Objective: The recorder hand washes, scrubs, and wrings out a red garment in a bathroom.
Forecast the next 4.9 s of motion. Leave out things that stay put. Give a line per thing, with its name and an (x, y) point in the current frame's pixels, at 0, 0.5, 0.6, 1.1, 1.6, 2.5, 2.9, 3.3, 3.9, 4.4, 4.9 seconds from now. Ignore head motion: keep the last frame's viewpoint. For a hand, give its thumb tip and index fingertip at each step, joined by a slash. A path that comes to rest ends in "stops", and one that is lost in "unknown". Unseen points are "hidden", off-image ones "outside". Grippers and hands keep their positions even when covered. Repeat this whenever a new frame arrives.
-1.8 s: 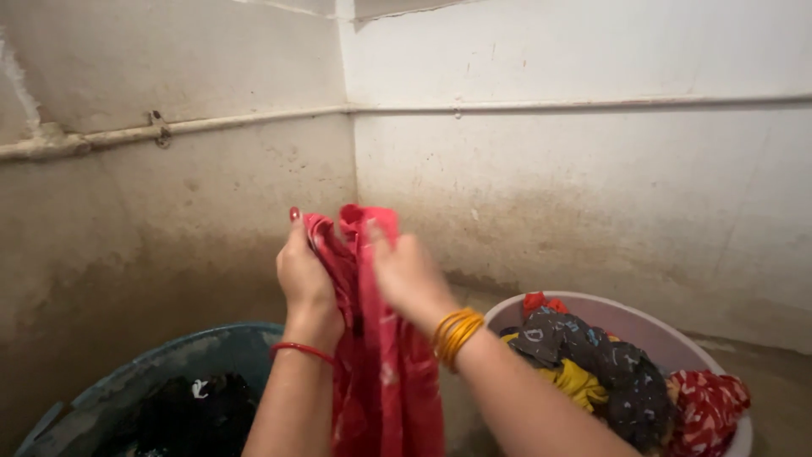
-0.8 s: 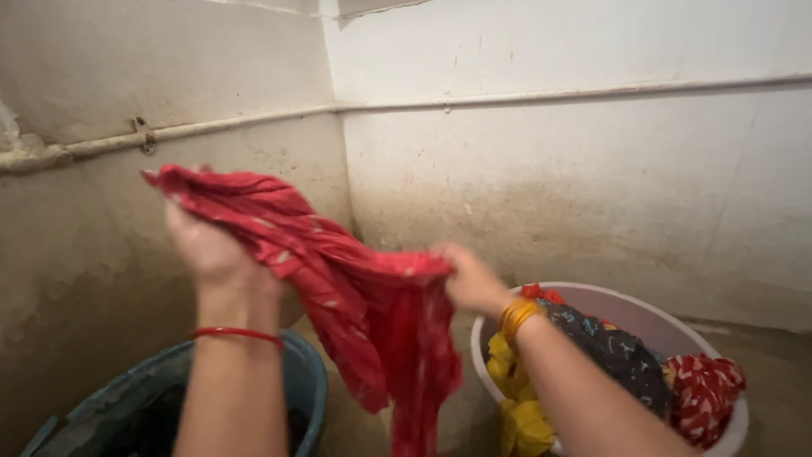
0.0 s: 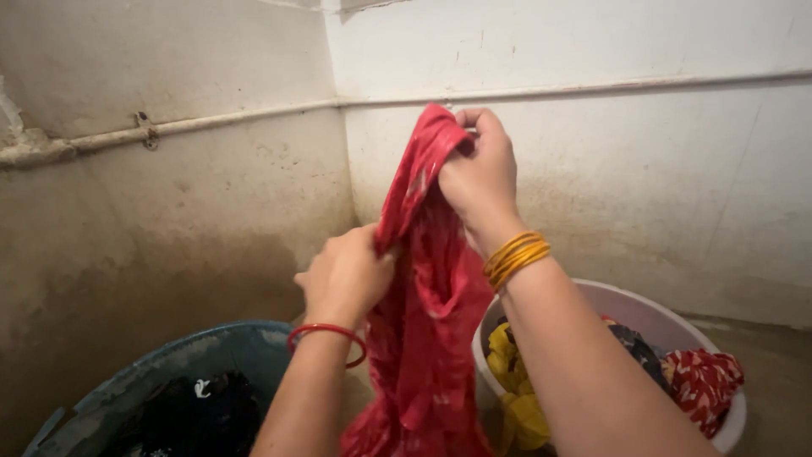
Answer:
red patterned garment: (425, 298) (404, 302) (392, 312) (387, 276) (382, 275) (371, 349) (393, 345) (418, 307) (388, 300) (382, 270) (420, 279)
left hand: (399, 253)/(389, 225) (316, 183)/(333, 181) (291, 185)/(305, 183) (264, 211)/(289, 194) (288, 217)/(327, 194) (347, 208)/(390, 203) (324, 196)/(368, 197) (365, 203)/(407, 197) (332, 198)/(381, 199) (310, 226)/(325, 230) (318, 256)/(341, 260)
right hand: (432, 135)/(447, 126) (413, 244)/(423, 244) (403, 280)/(409, 273) (454, 156)/(433, 153) (429, 183)/(387, 186) (331, 216)/(333, 217) (347, 196)/(326, 227) (393, 182)/(364, 204) (376, 205)/(344, 227) (430, 160)/(409, 180) (513, 162)/(512, 170)

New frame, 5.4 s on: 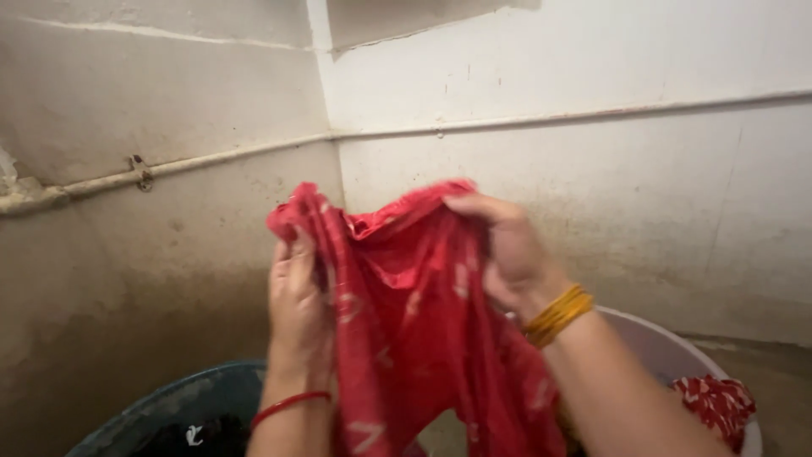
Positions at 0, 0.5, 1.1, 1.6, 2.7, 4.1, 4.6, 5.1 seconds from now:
red patterned garment: (406, 317) (404, 347) (410, 345) (426, 352) (429, 328) (407, 335) (406, 351) (395, 371)
left hand: (298, 230)/(317, 214) (356, 236)/(376, 214) (369, 231)/(382, 220) (402, 230)/(415, 217) (379, 256)/(413, 228) (332, 240)/(388, 211) (313, 250)/(384, 223) (259, 245)/(366, 247)
right hand: (446, 204)/(424, 210) (352, 193)/(349, 201) (392, 172)/(375, 198) (414, 172)/(389, 189) (413, 196)/(396, 206) (392, 195)/(376, 210) (391, 217)/(373, 226) (329, 253)/(324, 265)

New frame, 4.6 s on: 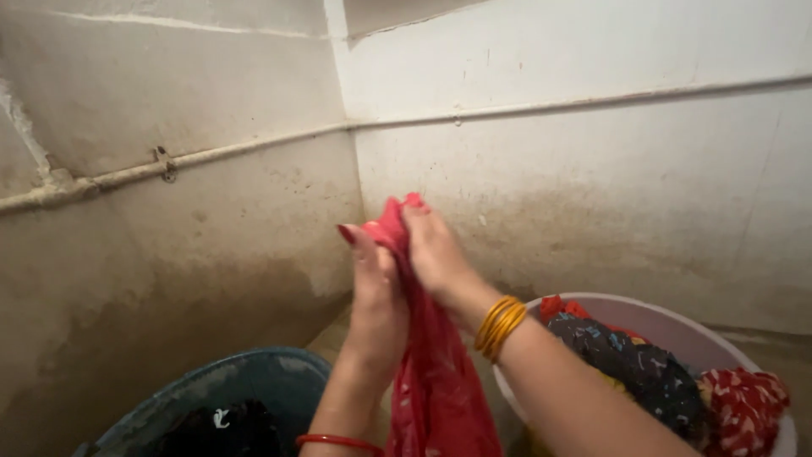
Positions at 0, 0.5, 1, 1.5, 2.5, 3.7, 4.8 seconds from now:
red patterned garment: (429, 343) (419, 363) (388, 340) (447, 312) (374, 311) (381, 419) (414, 403)
left hand: (338, 237)/(407, 212) (282, 233)/(388, 236) (285, 235)/(332, 258) (459, 321)/(398, 230) (316, 265)/(328, 238) (332, 286)/(341, 267) (393, 285)/(348, 277)
right hand: (412, 207)/(393, 216) (352, 241)/(345, 254) (363, 282)/(391, 228) (406, 182)/(421, 169) (439, 219)/(440, 235) (379, 408)/(352, 368) (384, 378)/(408, 339)

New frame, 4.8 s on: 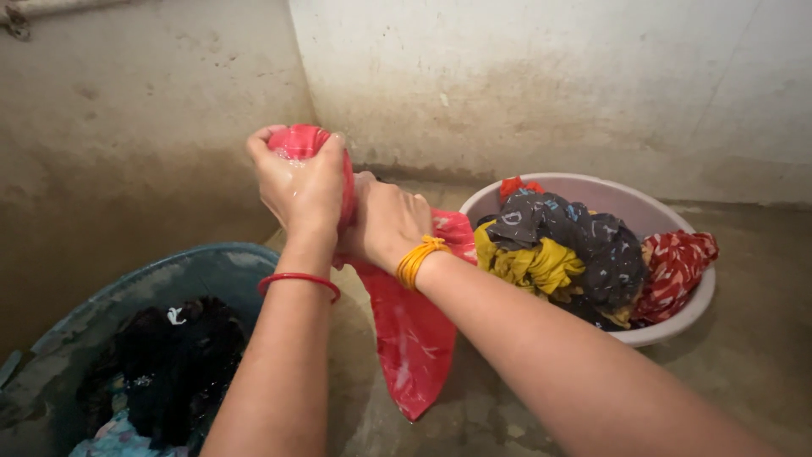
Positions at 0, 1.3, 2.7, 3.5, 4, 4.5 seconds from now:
red patterned garment: (368, 267) (280, 199) (313, 190) (293, 153) (314, 171) (321, 186)
left hand: (333, 136)/(275, 130) (194, 160)/(235, 137) (247, 138)/(275, 111) (297, 123)/(310, 120) (323, 153)/(325, 156) (324, 167)/(288, 201)
right hand: (330, 242)/(357, 200) (362, 293)/(330, 202) (356, 148)/(345, 165) (339, 213)/(341, 177) (366, 212)/(362, 191) (368, 213)/(368, 200)

